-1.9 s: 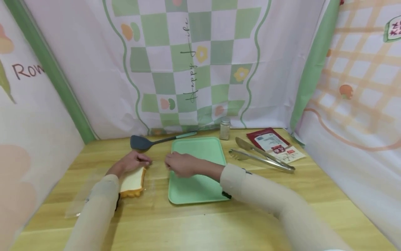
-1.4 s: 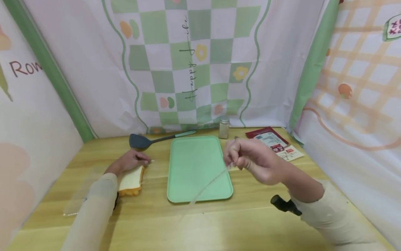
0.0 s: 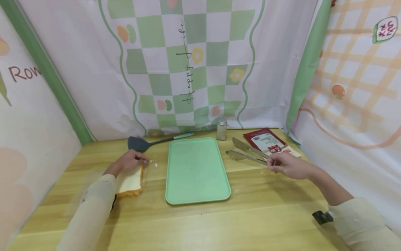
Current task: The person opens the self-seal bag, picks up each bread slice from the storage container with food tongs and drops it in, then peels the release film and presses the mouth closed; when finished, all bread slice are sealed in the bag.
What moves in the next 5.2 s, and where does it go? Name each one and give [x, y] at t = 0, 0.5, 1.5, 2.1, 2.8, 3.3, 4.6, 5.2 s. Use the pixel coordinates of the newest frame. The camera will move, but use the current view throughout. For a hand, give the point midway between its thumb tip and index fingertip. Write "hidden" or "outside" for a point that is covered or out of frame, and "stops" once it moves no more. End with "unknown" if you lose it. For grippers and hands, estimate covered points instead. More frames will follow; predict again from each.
clear self-seal bag with bread slices: [129, 181] [130, 180] [130, 180] [130, 180] [131, 178] [136, 179] [196, 173] [201, 177]
thin clear release film strip: [257, 177] [253, 188] stops
left hand: [155, 160] [156, 158] [156, 159] [157, 161] [155, 155] [150, 148] [163, 143] [169, 152]
right hand: [278, 170] [272, 161] [181, 170] [154, 198] [152, 198] [172, 181] [243, 132] [246, 139]

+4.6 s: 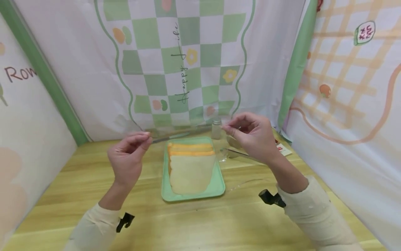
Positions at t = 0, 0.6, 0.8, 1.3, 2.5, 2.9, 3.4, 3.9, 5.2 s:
clear self-seal bag with bread slices: [191, 168] [196, 172] [199, 174] [199, 176] [194, 176] [194, 178] [193, 166] [177, 170] [124, 192]
left hand: [159, 139] [164, 148] [166, 152] [164, 158] [162, 158] [164, 158] [166, 151] [145, 152] [92, 166]
right hand: [235, 128] [238, 135] [240, 136] [245, 141] [241, 140] [233, 147] [232, 138] [216, 142] [163, 162]

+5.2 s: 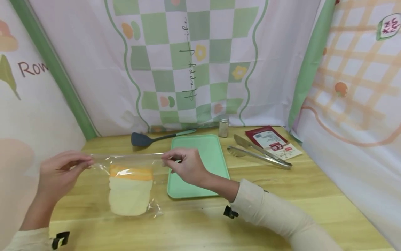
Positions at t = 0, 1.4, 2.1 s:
clear self-seal bag with bread slices: [130, 188] [143, 178] [143, 178]
left hand: [100, 161] [131, 154] [132, 162]
right hand: [170, 160] [177, 148] [177, 146]

